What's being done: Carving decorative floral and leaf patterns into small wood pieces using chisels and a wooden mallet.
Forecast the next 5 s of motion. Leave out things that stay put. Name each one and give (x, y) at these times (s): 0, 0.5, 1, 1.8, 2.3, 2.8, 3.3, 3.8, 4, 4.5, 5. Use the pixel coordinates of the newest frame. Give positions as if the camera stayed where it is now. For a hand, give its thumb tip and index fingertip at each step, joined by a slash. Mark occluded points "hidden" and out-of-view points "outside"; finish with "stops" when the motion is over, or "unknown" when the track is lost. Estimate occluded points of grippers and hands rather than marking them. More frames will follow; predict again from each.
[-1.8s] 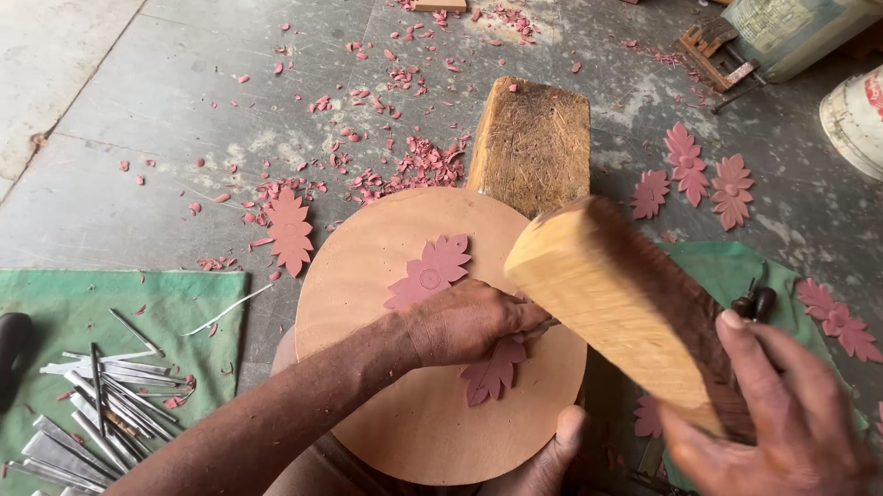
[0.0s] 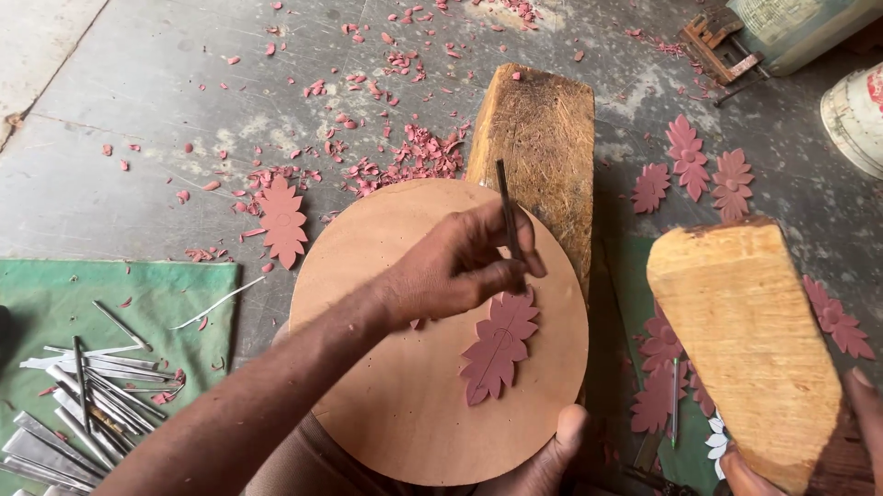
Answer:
wooden mallet: hidden hidden hidden (687, 329) (701, 337) (719, 312) (646, 324) (684, 346) (702, 340) (663, 349) (676, 360)
thin steel chisel: (509, 220) (529, 291) (539, 318) (520, 298) (516, 298) (530, 312) (541, 351) (508, 326) (516, 328) (541, 356) (507, 342)
left hand: (519, 299)/(536, 285) (502, 327)/(524, 315) (503, 340)/(538, 312) (506, 348)/(512, 320) (506, 344)/(503, 328) (507, 360)/(530, 298) (512, 380)/(525, 349) (502, 370)/(505, 345) (507, 375)/(512, 340) (510, 394)/(526, 354) (516, 377)/(510, 358)

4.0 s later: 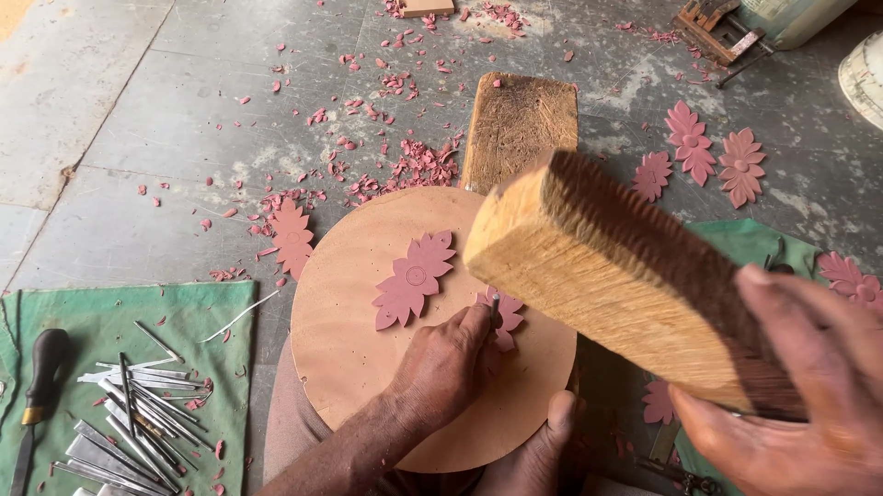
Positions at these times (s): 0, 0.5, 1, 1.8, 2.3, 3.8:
wooden mallet: (628, 282) (612, 301) (626, 309) (649, 225) (595, 299) (644, 318)
thin steel chisel: (493, 306) (520, 330) (485, 320) (477, 327) hidden (479, 339)
left hand: (489, 350)/(489, 317) (495, 368)/(506, 329) (497, 351)/(490, 334) (495, 357)/(492, 343) (546, 381)/(517, 329) (511, 355)/(498, 345)
right hand: (672, 386)/(742, 280) (665, 373)/(679, 287) (676, 390)/(716, 295) (685, 352)/(812, 251) (659, 360)/(644, 283) (692, 380)/(703, 300)

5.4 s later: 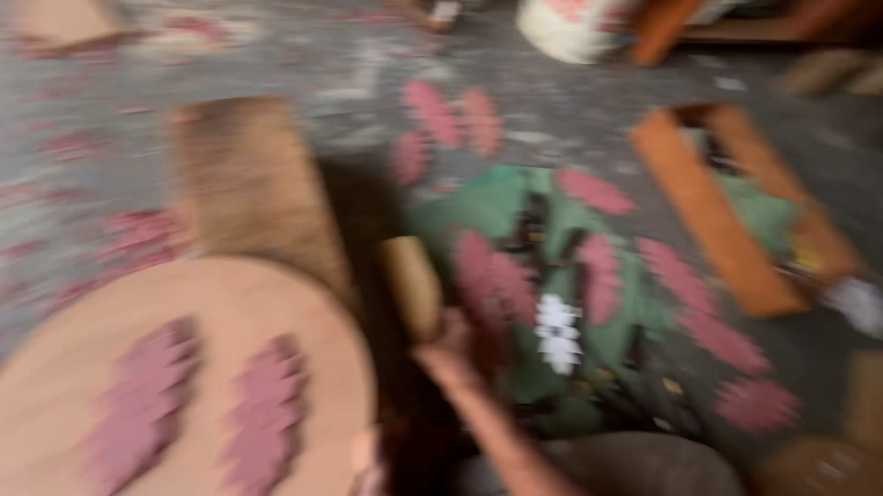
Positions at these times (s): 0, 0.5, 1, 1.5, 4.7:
right hand: (433, 353)/(449, 326) (469, 320)/(481, 307) (505, 325)/(526, 305) (501, 321)/(522, 309) (599, 378)/(586, 355)

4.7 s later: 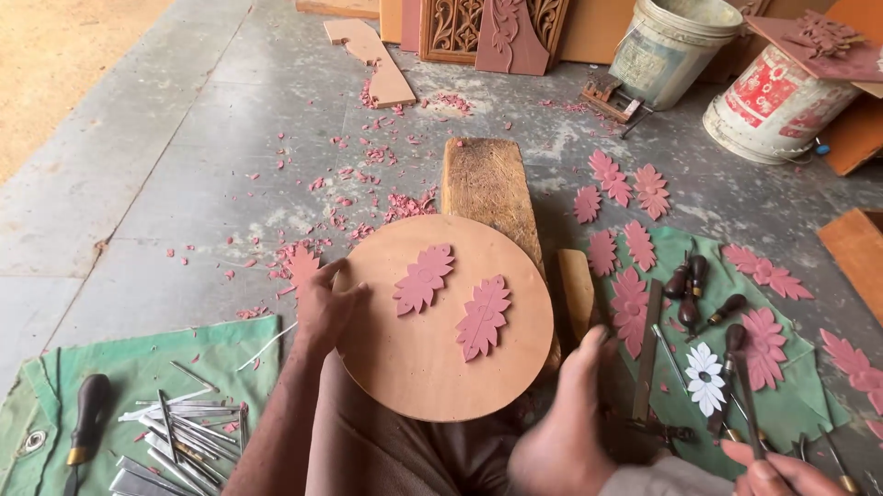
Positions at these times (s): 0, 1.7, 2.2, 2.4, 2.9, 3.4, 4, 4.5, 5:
chisel with dark wooden handle: (756, 441) hidden hidden (523, 363) (545, 390) (545, 383) (543, 385) (544, 377) (543, 368)
left hand: (365, 286)/(343, 260) (507, 326)/(422, 283) (502, 321)/(422, 281) (503, 322)/(422, 281) (504, 325)/(424, 283) (502, 324)/(424, 282) (508, 326)/(423, 283) (504, 322)/(423, 283) (501, 322)/(423, 285)

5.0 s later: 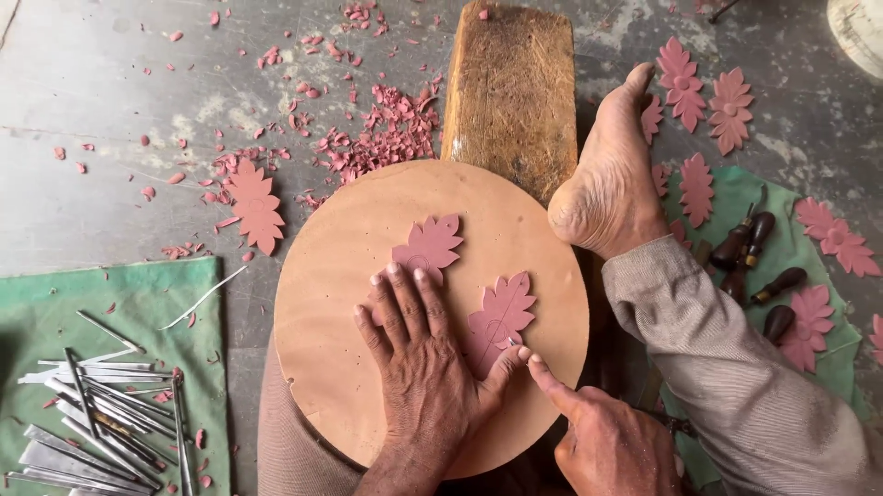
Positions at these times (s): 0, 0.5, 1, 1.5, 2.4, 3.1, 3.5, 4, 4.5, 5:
chisel with dark wooden handle: (563, 397) (561, 408) (550, 424) (546, 422) (507, 485) (595, 381) (586, 395) (547, 409) (535, 412) (568, 403)
left hand: (522, 348)/(413, 273) (495, 337)/(392, 274) unknown
right hand: (581, 424)/(535, 356) (591, 443)/(555, 380) (546, 433)/(527, 381) (537, 422)/(517, 379) (495, 407)/(492, 362) (762, 358)/(582, 285) (583, 373)/(566, 315) (559, 431)/(533, 382) (541, 428)/(517, 383) (579, 423)/(559, 358)

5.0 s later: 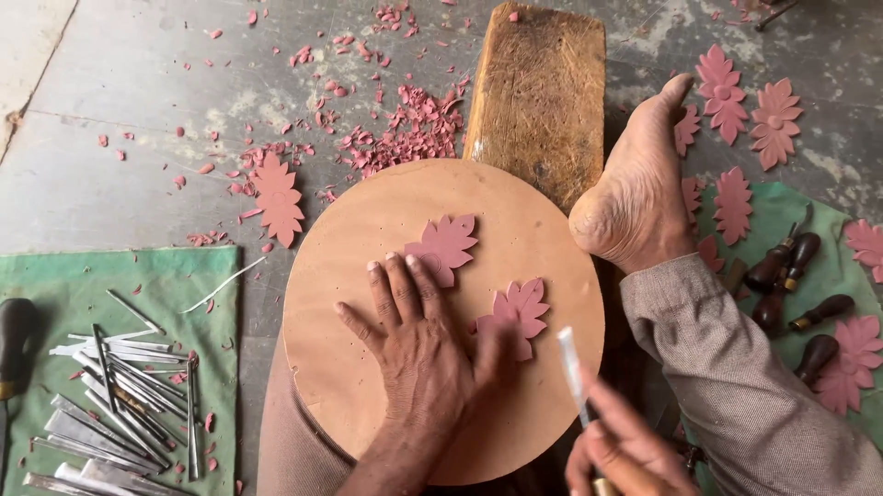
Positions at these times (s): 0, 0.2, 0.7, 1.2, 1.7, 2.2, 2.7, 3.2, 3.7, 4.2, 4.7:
chisel with dark wooden handle: (585, 420) (558, 433) (556, 430) (582, 407) (608, 398) (574, 412) (578, 399) (626, 357) (573, 411) (619, 353) (593, 403)
left hand: (507, 339)/(404, 264) (529, 369)/(404, 262) (539, 378)/(406, 260) (535, 355)/(411, 259) (530, 357)/(412, 261) (539, 377)/(406, 262) (535, 359)/(409, 263) (505, 339)/(409, 265) (538, 371)/(408, 263) (533, 352)/(412, 264) (522, 365)/(406, 255)
right hand: (595, 442)/(578, 373) (571, 451)/(548, 397) (567, 449)/(545, 401) (555, 438)/(518, 391) (623, 422)/(593, 360) (591, 466)/(559, 378) (593, 449)/(549, 367) (633, 409)/(581, 336) (575, 467)/(550, 378) (613, 371)/(551, 329) (604, 429)/(562, 354)

